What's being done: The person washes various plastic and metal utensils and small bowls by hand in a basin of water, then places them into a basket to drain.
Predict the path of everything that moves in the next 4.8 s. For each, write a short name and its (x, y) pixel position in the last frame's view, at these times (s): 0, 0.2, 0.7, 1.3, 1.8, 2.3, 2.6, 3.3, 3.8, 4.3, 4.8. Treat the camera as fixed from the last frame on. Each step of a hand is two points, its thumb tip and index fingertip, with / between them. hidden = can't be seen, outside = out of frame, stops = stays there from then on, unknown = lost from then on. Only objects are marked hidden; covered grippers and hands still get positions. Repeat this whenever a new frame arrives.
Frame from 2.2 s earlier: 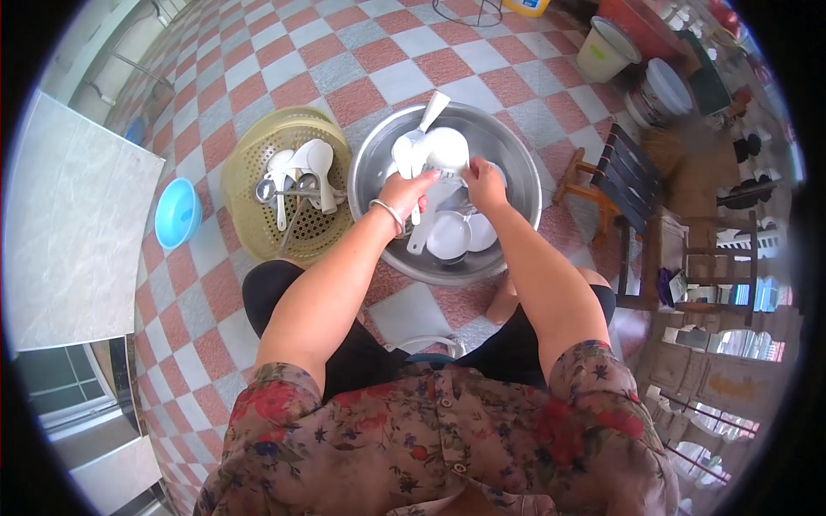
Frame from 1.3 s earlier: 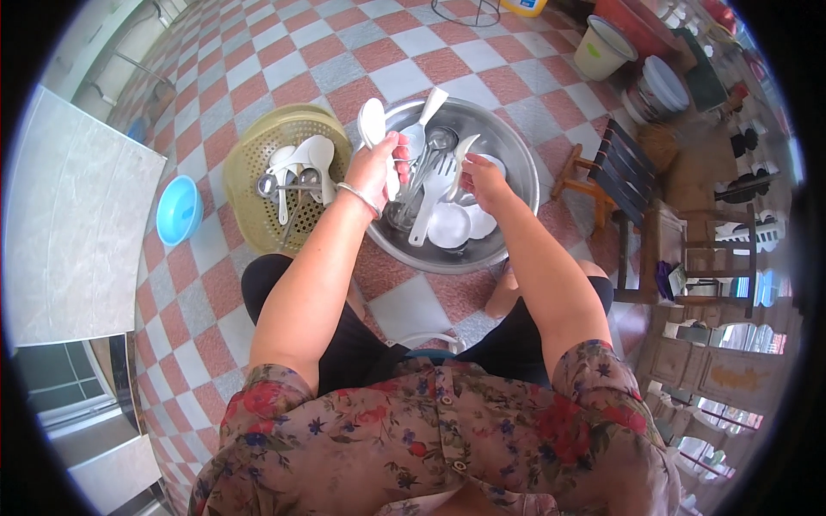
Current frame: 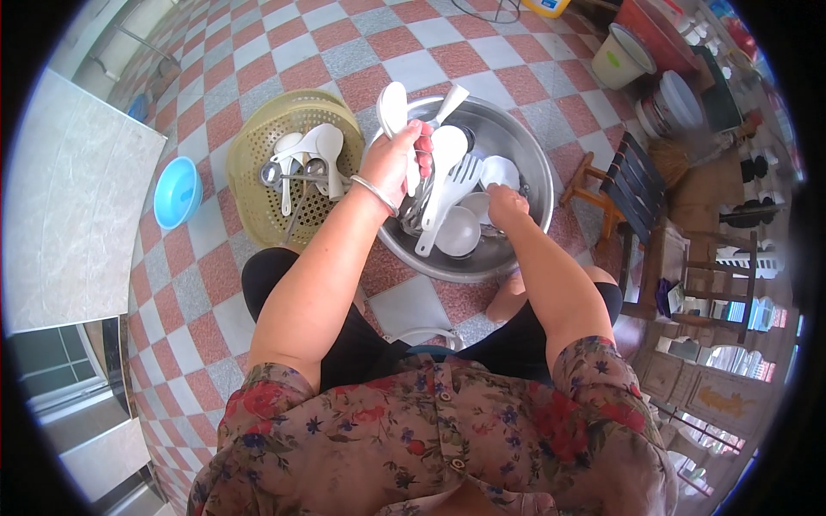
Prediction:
bunch of white soup spoons: (399, 125) (399, 126) (409, 127) (407, 136) (405, 132) (406, 138) (315, 178) (324, 199) stops
small white bowl: (457, 231) (457, 231) (457, 231) (480, 206) (475, 195) (483, 169) (472, 168) (482, 161) (465, 174) (457, 170) (450, 181)
small white bowl: (479, 208) (481, 207) (482, 175) (484, 212) stops
left hand: (418, 125)/(428, 134) (418, 124)/(429, 135) (426, 127)/(436, 136) (425, 134)/(435, 144) (423, 130)/(432, 140) (430, 145)/(431, 144) (337, 196)/(331, 187) (405, 154)/(394, 134) (448, 154)/(442, 162) (426, 134)/(482, 141) (429, 141)/(470, 149)
right hand: (492, 203)/(494, 200) (487, 195)/(490, 192) (478, 174)/(482, 179) (490, 196)/(495, 194) (489, 192)/(496, 184) (490, 162)/(481, 172) (484, 162)/(474, 167) (495, 163)/(490, 152) (475, 172)/(472, 162) (445, 185)/(469, 140) (441, 218)/(452, 164)

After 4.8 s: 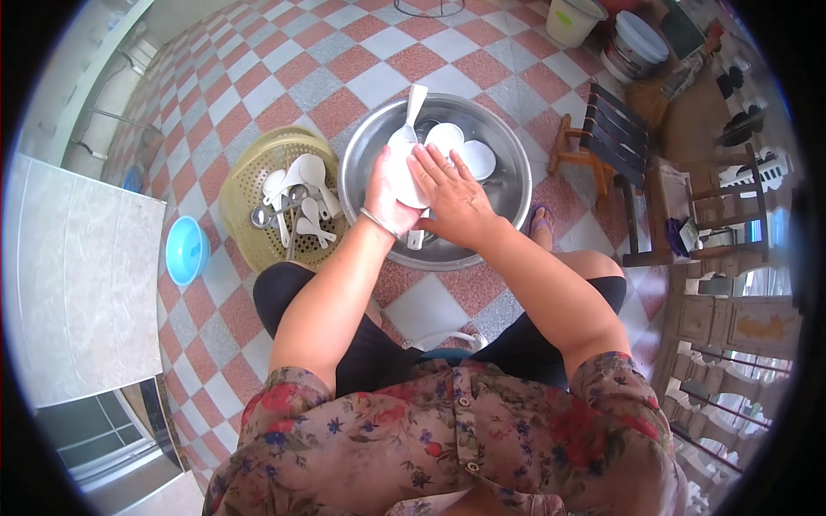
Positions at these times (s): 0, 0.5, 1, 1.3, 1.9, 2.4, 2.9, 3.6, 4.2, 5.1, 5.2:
small white bowl: (410, 175) (405, 161) (399, 169) (398, 163) (414, 156) (413, 135) (413, 145) (408, 164) (466, 177) (442, 168) (439, 170)
left hand: (387, 145)/(428, 142) (363, 141)/(396, 135) (369, 142)/(405, 139) (372, 139)/(409, 139) (390, 136)/(431, 133) (375, 130)/(424, 125) (374, 137)/(408, 129) (388, 163)/(408, 156) (451, 177)/(458, 162) (428, 174)/(420, 144) (426, 178)/(418, 144)
right hand: (420, 213)/(416, 160) (425, 209)/(413, 166) (424, 208)/(404, 170) (402, 236)/(383, 185) (469, 125)/(447, 128) (400, 194)/(414, 135) (411, 180)/(445, 126) (395, 183)/(386, 166) (467, 131)/(436, 135) (445, 144)/(438, 152) (445, 145)/(441, 151)

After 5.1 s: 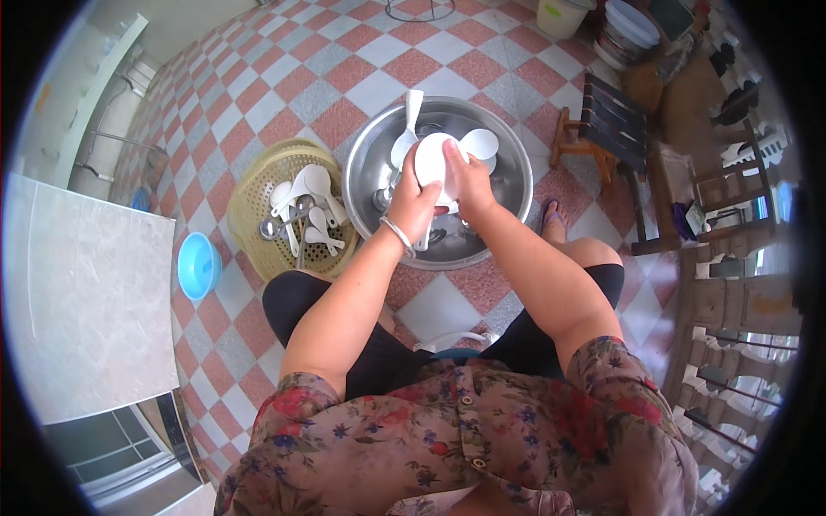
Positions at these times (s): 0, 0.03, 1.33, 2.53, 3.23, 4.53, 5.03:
small white bowl: (438, 166) (434, 168) (328, 242) stops
small white bowl: hidden hidden (459, 191) (457, 148) (430, 161) (437, 164) (385, 150)
left hand: (430, 175)/(420, 147) (429, 179)/(418, 147) (362, 196)/(349, 176) (451, 185)/(449, 169) (418, 178)/(405, 154) (443, 182)/(444, 153) (368, 154)/(388, 139)
right hand: (445, 146)/(439, 154) (445, 146)/(442, 153) (477, 181)/(476, 168) (484, 122)/(443, 130) (460, 138)/(429, 143) (453, 124)/(449, 111) (411, 199)/(406, 154)

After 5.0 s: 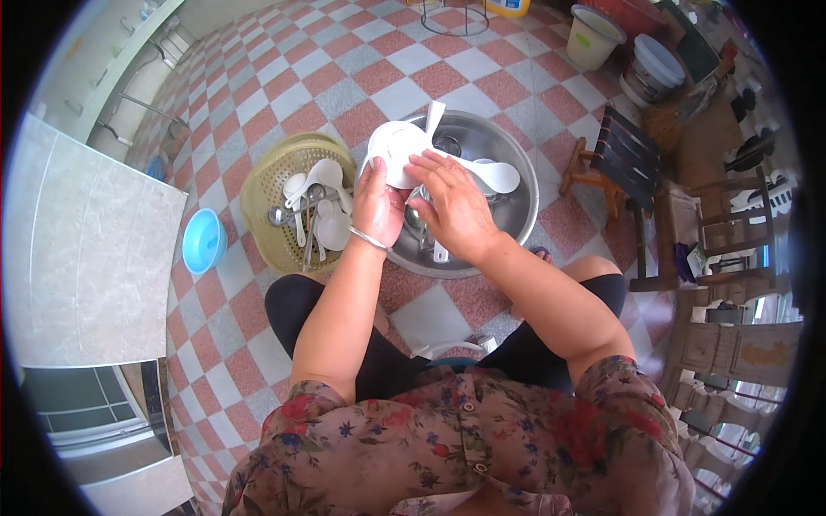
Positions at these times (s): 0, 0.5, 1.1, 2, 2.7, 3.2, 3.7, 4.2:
white plastic ladle: (484, 172) (484, 172) (484, 172) (476, 166) (457, 176) (467, 197) stops
small white bowl: (398, 154) (454, 168) (476, 201) (325, 202) (330, 230) stops
left hand: (381, 156)/(402, 145) (457, 197)/(461, 185) (424, 213)/(416, 186) (328, 212)/(315, 205) (319, 222)/(311, 220) (386, 162)/(392, 152) (407, 176)/(413, 172) (448, 173)/(452, 167)
right hand: (417, 204)/(417, 160) (476, 147)/(460, 149) (492, 200)/(491, 189) (478, 173)/(479, 168) (477, 198)/(485, 185) (479, 186)/(494, 185) (481, 172)/(480, 179) (502, 189)/(503, 179)

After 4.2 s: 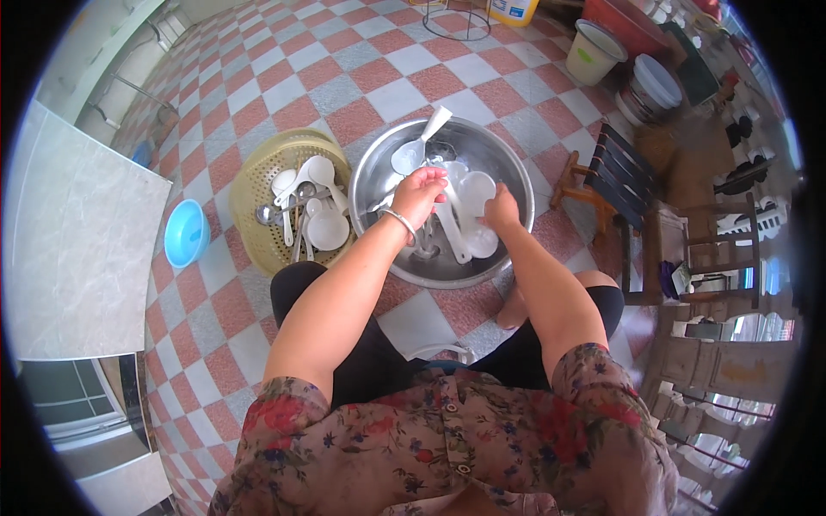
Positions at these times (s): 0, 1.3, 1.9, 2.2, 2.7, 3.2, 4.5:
small white bowl: (476, 193) (401, 159) (440, 147) (423, 140) (437, 148) (455, 155) (437, 152)
left hand: (442, 183)/(445, 177) (382, 138)/(409, 133) (444, 177)/(451, 149) (435, 185)/(435, 156) (443, 174)/(443, 155) (446, 185)/(444, 155) (428, 167)/(425, 145)
right hand: (491, 199)/(492, 189) (422, 193)/(396, 165) (466, 119)/(452, 123) (399, 198)/(401, 147) (453, 125)/(434, 128) (489, 130)/(438, 136) (438, 154)/(430, 144)

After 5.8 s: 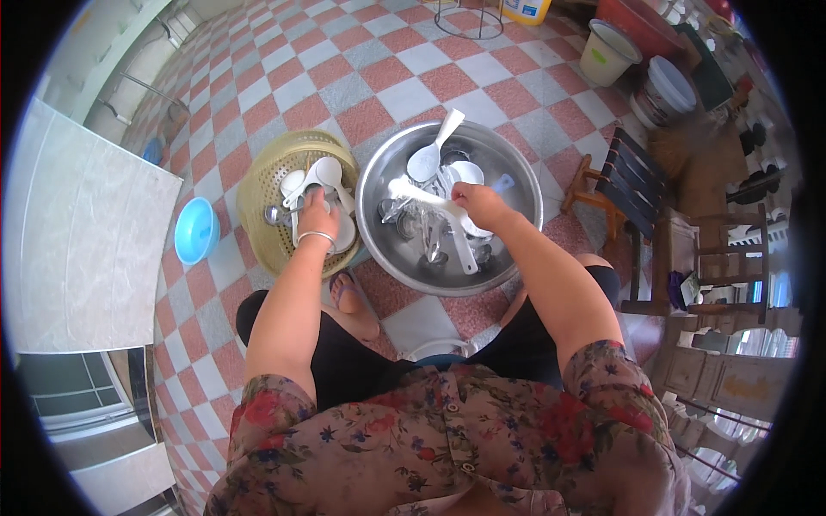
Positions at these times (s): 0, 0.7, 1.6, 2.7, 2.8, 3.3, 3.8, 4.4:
white plastic ladle: (443, 205) (461, 185) (423, 198) (490, 169) (483, 169) (460, 146) (475, 170) (504, 191)
left hand: (337, 207)/(327, 189) (446, 226)/(456, 226) (442, 166)/(444, 168) (448, 194)/(477, 214) (439, 187)/(473, 212) (440, 179)/(454, 196) (468, 222)/(463, 198) (463, 216)/(479, 236)
right hand: (459, 205)/(458, 203) (484, 146)/(487, 137) (451, 162)/(457, 151) (501, 134)/(482, 127) (489, 141)/(472, 134) (456, 166)/(447, 161) (479, 159)/(462, 158) (547, 132)/(504, 128)

